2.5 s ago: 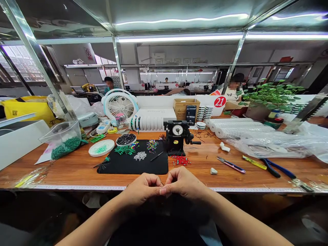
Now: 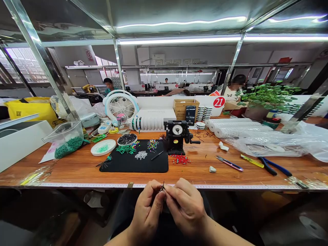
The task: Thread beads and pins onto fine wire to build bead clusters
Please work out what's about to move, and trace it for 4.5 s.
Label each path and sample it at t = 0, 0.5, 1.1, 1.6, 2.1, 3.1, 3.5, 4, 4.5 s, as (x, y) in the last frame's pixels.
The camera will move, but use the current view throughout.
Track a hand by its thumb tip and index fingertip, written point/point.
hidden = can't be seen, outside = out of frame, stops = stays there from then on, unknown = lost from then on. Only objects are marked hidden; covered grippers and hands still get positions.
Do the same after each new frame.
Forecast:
fine wire with green and black beads: (163, 189) (162, 195) (163, 197) (173, 196) (171, 193) (171, 199) stops
left hand: (162, 193)/(165, 194) (159, 194)/(159, 208) (162, 190)/(159, 204) (170, 194)/(168, 206) unknown
right hand: (170, 194)/(163, 191) (166, 197)/(162, 202) (170, 200)/(165, 202) (178, 201)/(175, 205) (177, 199)/(174, 207) (175, 202)/(171, 209) (174, 199)/(169, 203) stops

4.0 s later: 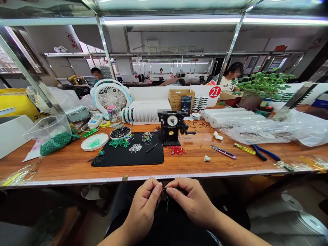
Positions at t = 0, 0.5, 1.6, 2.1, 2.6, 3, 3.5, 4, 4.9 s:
thin black needle tool: (152, 148) (152, 148) (152, 148) (152, 148) (152, 148) (152, 148) (152, 148) (155, 146) (162, 189)
fine wire with green and black beads: (165, 191) (165, 192) (166, 191) (166, 191) (165, 192) (165, 193) (169, 195) (173, 190) (169, 185)
left hand: (161, 186)/(159, 199) (162, 187)/(161, 200) (163, 187)/(162, 200) (163, 188)/(162, 200) (162, 188)/(162, 200) (159, 186)/(157, 198) (168, 191)/(165, 205) (154, 147)/(153, 145) (163, 192)/(168, 180)
right hand: (169, 191)/(165, 195) (168, 190)/(163, 194) (168, 190)/(166, 195) (168, 190)/(167, 195) (169, 190)/(167, 195) (173, 187)/(170, 191) (169, 195)/(165, 197) (174, 186)/(176, 193) (173, 186)/(171, 189)

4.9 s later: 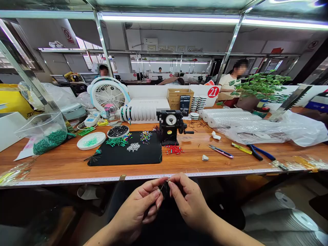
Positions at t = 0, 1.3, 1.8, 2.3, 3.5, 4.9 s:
blue-handled pliers: (258, 151) (258, 151) (259, 148) hidden (169, 192) (175, 199)
thin black needle tool: (160, 188) (179, 182) (166, 184) (152, 187) (150, 191) hidden
fine wire with green and black beads: (168, 184) (175, 187) (165, 182) (155, 178) (154, 179) (158, 191)
left hand: (161, 191)/(166, 179) (175, 187)/(174, 193) unknown
right hand: (172, 185)/(169, 188) (179, 193)/(176, 193) (261, 152)/(266, 150) unknown

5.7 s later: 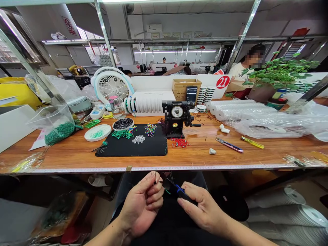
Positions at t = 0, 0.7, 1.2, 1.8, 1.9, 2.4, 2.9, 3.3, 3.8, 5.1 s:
blue-handled pliers: (182, 193) (211, 188) (279, 141) (289, 143) stops
purple thread snips: (230, 145) (230, 145) (230, 145) (230, 131) (227, 134) (225, 131) (236, 134) (252, 139) stops
slim yellow lighter: (253, 142) (253, 142) (253, 142) (253, 142) (253, 142) (253, 142) (253, 142) (246, 132) (213, 131) (215, 132)
fine wire with green and black beads: (165, 184) (189, 184) (206, 173) (212, 151) (210, 151) (211, 151) (209, 152) (209, 152) (209, 146) (210, 146)
left hand: (156, 174)/(155, 183) (185, 171)/(181, 179) (199, 160)/(198, 160) (208, 129)/(210, 129) (208, 130)/(210, 129) (214, 131)/(216, 130) (210, 130)/(212, 131) (211, 129)/(211, 131) (216, 124)/(215, 129) (219, 126)/(216, 129)
right hand: (181, 200)/(194, 208) (208, 194)/(219, 208) (273, 141)/(286, 144) (230, 137)/(225, 138) (227, 135)/(219, 142) (219, 130)/(214, 143) (229, 134)/(232, 137) (243, 135)/(241, 135) (218, 123)/(213, 133) (218, 126)/(213, 133)

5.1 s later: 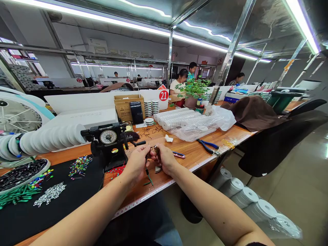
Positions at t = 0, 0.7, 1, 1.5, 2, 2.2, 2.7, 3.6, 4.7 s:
right hand: (156, 145)/(153, 154) (157, 145)/(154, 154) (157, 145)/(154, 154) (157, 145)/(153, 154) (157, 145)/(153, 154) (157, 144)/(153, 155) (165, 143)/(158, 155) (166, 146)/(158, 155) (174, 145)/(165, 151)

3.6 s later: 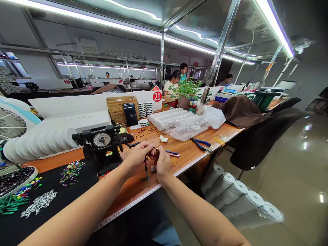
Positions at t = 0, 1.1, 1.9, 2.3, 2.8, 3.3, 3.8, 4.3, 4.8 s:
slim yellow lighter: (156, 151) hidden (187, 150) stops
thin black needle tool: hidden hidden hidden hidden hidden hidden hidden outside (88, 230)
fine wire with green and black beads: (147, 170) (146, 171) (147, 189) (153, 196) (153, 196) (151, 198) (152, 197) (146, 203) (133, 193)
left hand: (154, 146)/(152, 151) (153, 146)/(151, 152) (132, 176)/(131, 187) (125, 215)/(125, 226) (124, 219)/(126, 222) (123, 221)/(122, 225) (125, 220)/(122, 225) (105, 214)/(110, 213) (89, 217)/(95, 204)
right hand: (161, 146)/(154, 155) (168, 144)/(160, 151) (156, 188)/(156, 191) (157, 195)/(157, 197) (161, 193)/(161, 198) (160, 196)/(160, 200) (160, 195)/(160, 199) (154, 199)/(160, 206) (138, 190)/(141, 193)

